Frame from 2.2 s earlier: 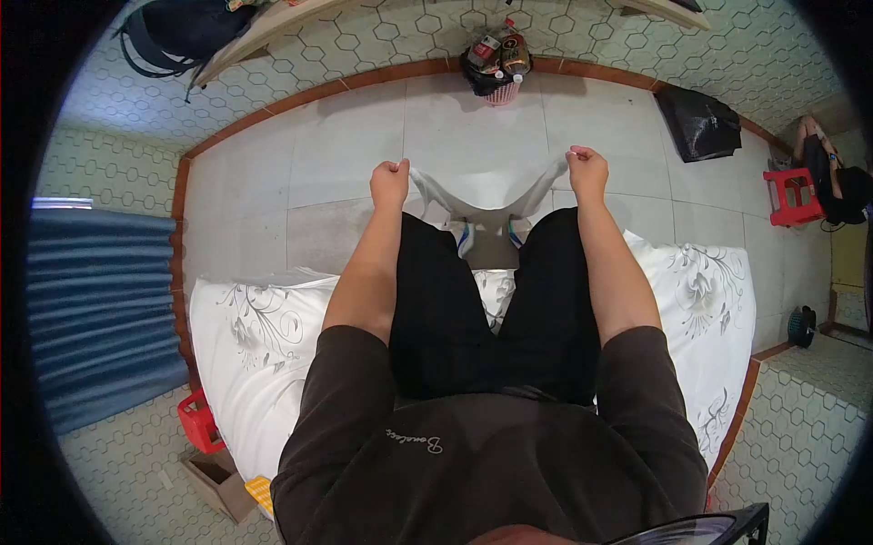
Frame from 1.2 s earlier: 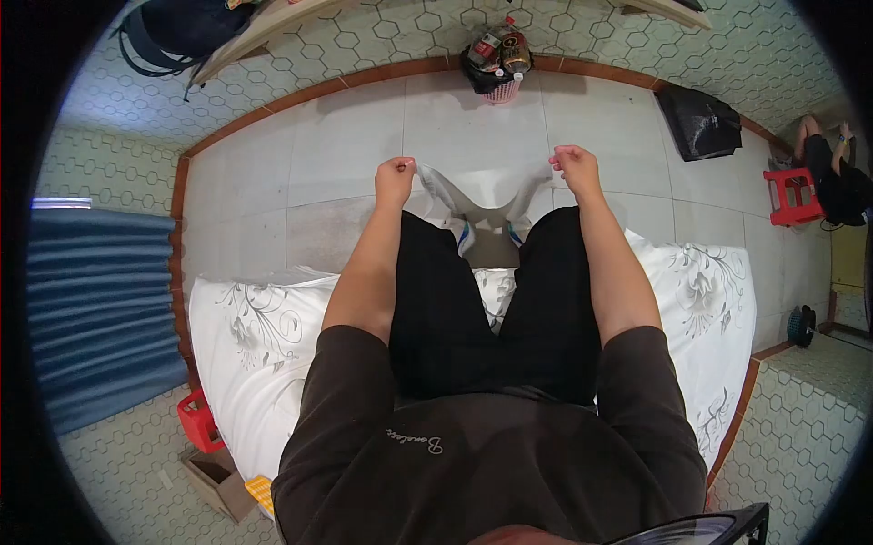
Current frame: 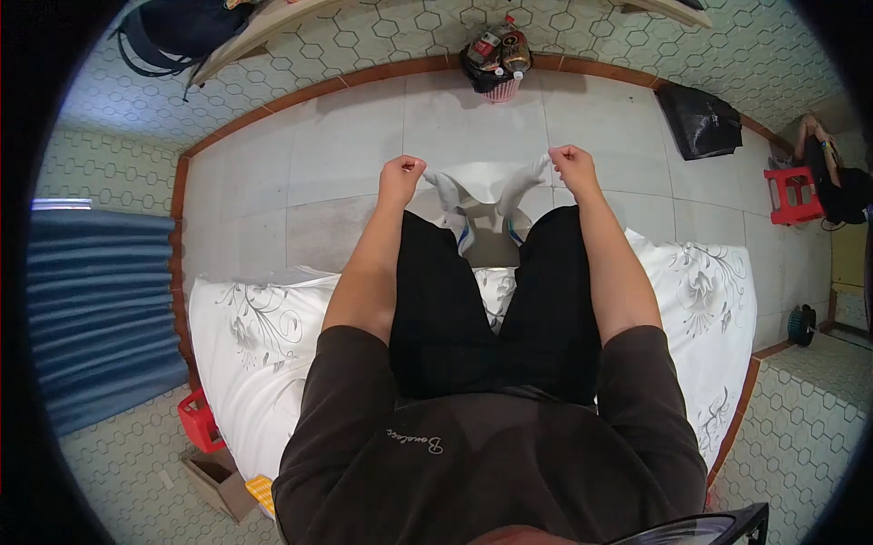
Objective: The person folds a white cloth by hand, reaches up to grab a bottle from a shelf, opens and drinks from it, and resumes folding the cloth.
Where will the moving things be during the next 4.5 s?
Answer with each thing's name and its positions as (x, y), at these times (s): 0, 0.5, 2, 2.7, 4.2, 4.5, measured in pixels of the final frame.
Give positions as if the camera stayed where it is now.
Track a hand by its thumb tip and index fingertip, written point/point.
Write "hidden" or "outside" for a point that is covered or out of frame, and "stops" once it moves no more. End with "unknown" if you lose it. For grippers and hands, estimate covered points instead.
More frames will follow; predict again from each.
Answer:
white cloth: (486, 184) (486, 190) (484, 193) (484, 180) (486, 219) (491, 191)

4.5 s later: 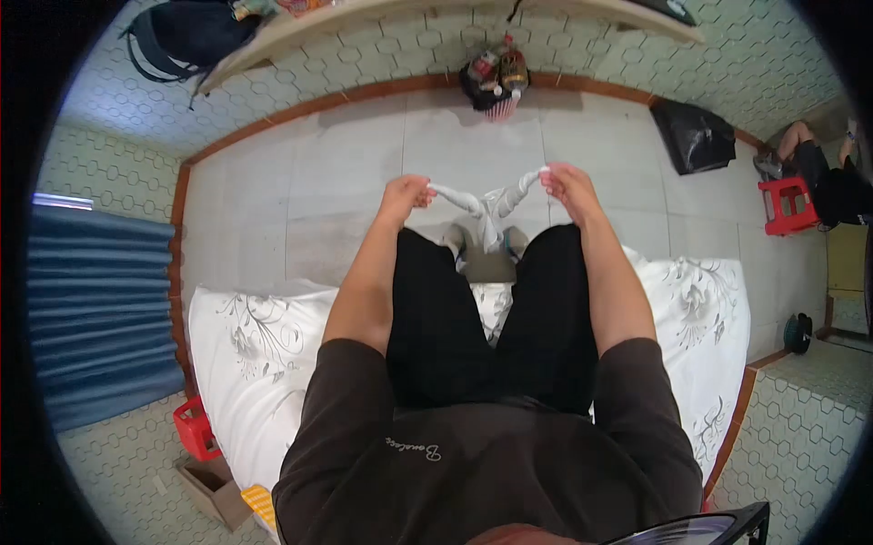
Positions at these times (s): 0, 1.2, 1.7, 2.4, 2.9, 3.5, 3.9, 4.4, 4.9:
white cloth: (490, 210) (493, 321) (512, 276) (487, 246) (476, 269) (481, 293) (491, 285) (473, 274) (465, 266)
left hand: (424, 183)/(428, 183) (363, 299)/(363, 297) (384, 243)/(382, 232) (447, 233)/(448, 225) (474, 265)/(469, 251) (484, 269)/(475, 264) (490, 272)/(482, 271) (480, 259)/(471, 261) (468, 239)/(467, 245)
right hand: (554, 171)/(546, 167) (646, 284)/(635, 281) (606, 228)/(601, 206) (523, 220)/(517, 214) (482, 261)/(479, 250) (487, 254)/(486, 243) (500, 256)/(497, 238) unknown

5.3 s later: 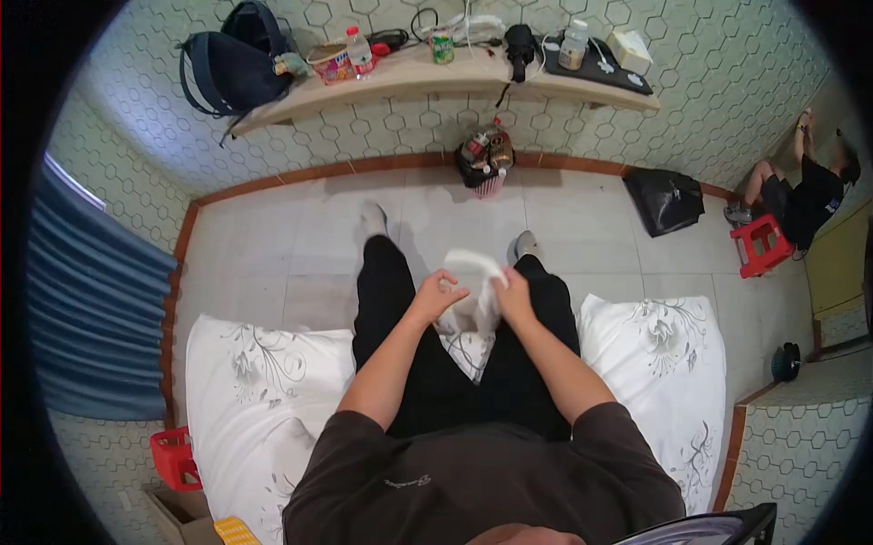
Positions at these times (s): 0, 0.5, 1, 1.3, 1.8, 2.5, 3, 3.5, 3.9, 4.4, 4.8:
white cloth: (473, 287) (478, 288) (475, 292) (445, 290) (468, 271) (459, 291) (462, 296) (445, 237) (461, 200) (477, 192) (480, 183)
left hand: (459, 295)/(452, 295) (460, 292)/(454, 275) (461, 311)/(472, 293) (432, 289)/(439, 267) (429, 297)/(437, 283) (413, 272)/(436, 268) (410, 273)/(425, 275) (339, 209)/(357, 205) (343, 175)/(348, 167) (363, 150)/(367, 142) (371, 160)/(370, 149)
right hand: (493, 283)/(492, 277) (495, 282)/(487, 280) (502, 270)/(495, 268) (469, 297)/(463, 299) (504, 258)/(503, 265) (512, 314)/(487, 303) (513, 283)/(509, 280) (561, 177)/(553, 182) (579, 133)/(575, 143) (583, 142)/(579, 132) (585, 156)/(583, 144)

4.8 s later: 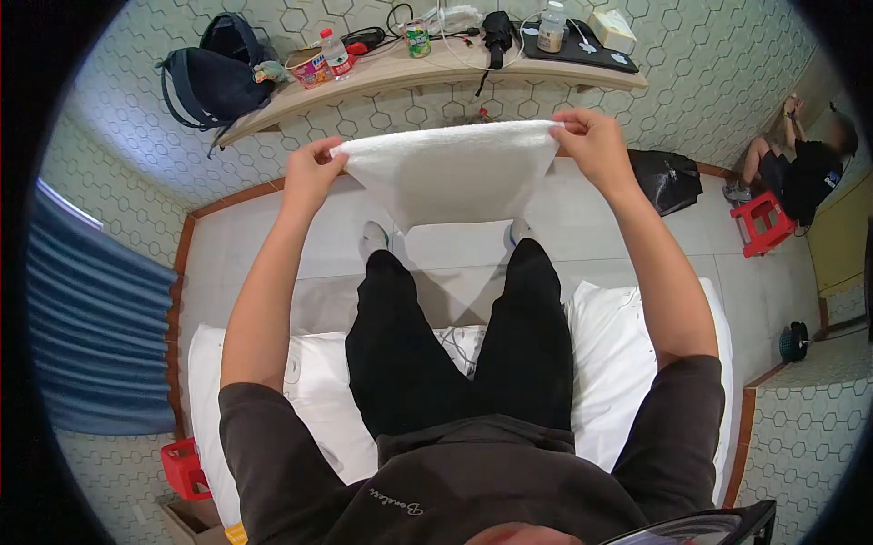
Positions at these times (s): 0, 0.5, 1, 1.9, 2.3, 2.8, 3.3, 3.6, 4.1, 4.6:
white cloth: (453, 172) (453, 193) (443, 210) (431, 256) (418, 235) (408, 225) (440, 323) (445, 279) (454, 269) (439, 281)
left hand: (343, 159)/(342, 148) (347, 169)/(348, 165) (349, 191)/(351, 193) (418, 230)/(413, 225) (374, 247)/(369, 236) (356, 215)/(356, 186) (383, 282)/(414, 283) (401, 288)/(403, 269) (412, 275)/(412, 261) (438, 259)/(439, 249)
right hand: (560, 135)/(558, 123) (562, 143)/(564, 140) (544, 156)/(545, 160) (439, 218)/(433, 210) (466, 198)/(459, 188) (484, 177)/(483, 154) (474, 277)/(453, 289) (464, 254)/(462, 241) (485, 247)/(489, 226) (454, 286)/(453, 263)

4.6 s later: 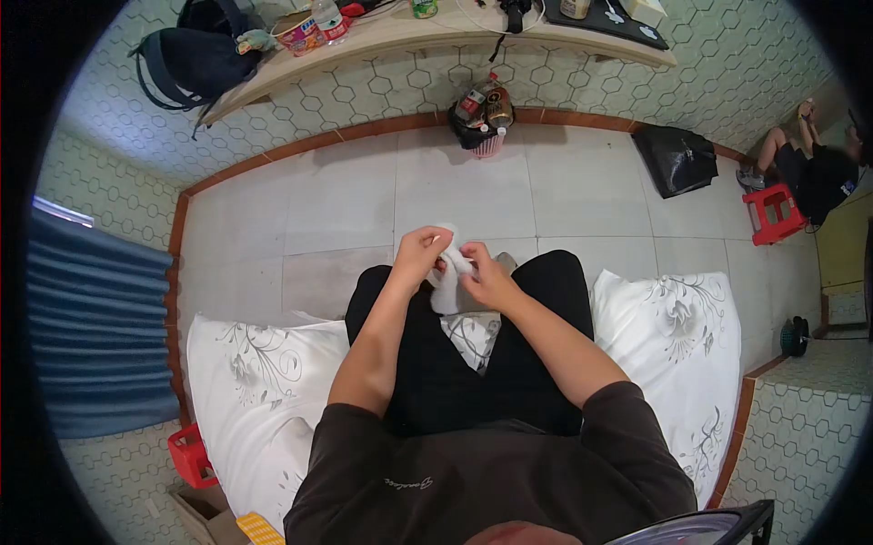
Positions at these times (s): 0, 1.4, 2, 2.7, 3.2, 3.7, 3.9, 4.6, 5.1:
white cloth: (449, 272) (460, 279) (455, 260) (483, 258) (485, 258) (498, 250) (531, 227) outside outside
left hand: (448, 248)/(449, 236) (440, 272)/(440, 264) (414, 250)/(409, 237) outside outside outside unknown
right hand: (466, 278)/(465, 253) (468, 276)/(470, 268) (484, 254)/(482, 238) (481, 260)/(482, 248) (489, 260)/(489, 247) (507, 254)/(511, 242) (540, 226)/(547, 215) outside outside

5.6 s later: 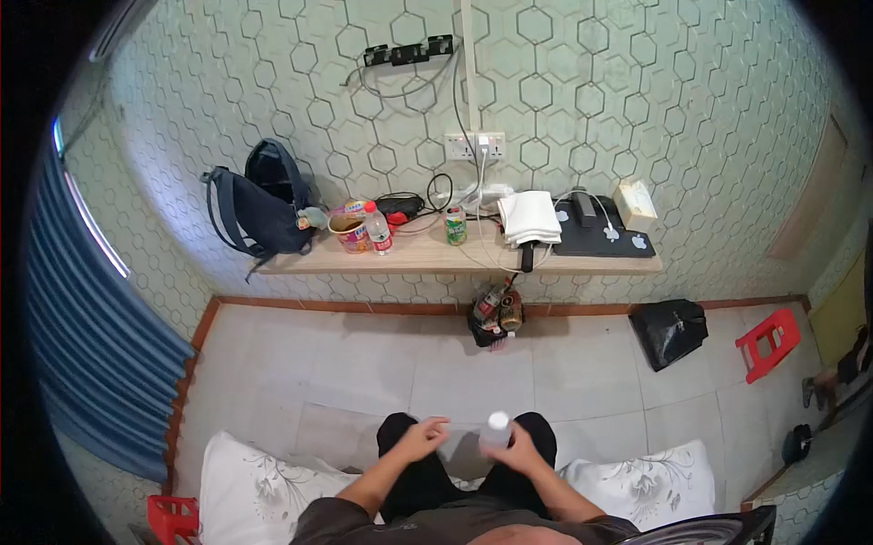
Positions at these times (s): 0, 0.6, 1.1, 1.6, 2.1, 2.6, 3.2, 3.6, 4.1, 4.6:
translucent yogurt drink bottle: (495, 436) (477, 445) (466, 447) (474, 413) (488, 414) (521, 396) (482, 431) (485, 455) (476, 462) (481, 451)
white bottle cap: (499, 421) (461, 439) (449, 441) (401, 430) (405, 434) (408, 433) (426, 429) (469, 447) (456, 456) (461, 444)
left hand: (445, 440)/(449, 426) (462, 444)/(451, 434) (456, 443)/(437, 441) (390, 421)/(405, 433) (397, 425)/(409, 440) (401, 425)/(410, 439) (425, 432)/(426, 418) (462, 451)/(464, 441) (456, 462)/(459, 449) (457, 453)/(457, 441)
right hand: (489, 448)/(497, 423) (476, 461)/(475, 432) (464, 460)/(468, 431) (463, 434)/(457, 383) (477, 433)/(466, 426) (501, 444)/(500, 468) (475, 451)/(473, 408) (484, 466)/(489, 434) (480, 472)/(475, 442) (483, 461)/(480, 434)

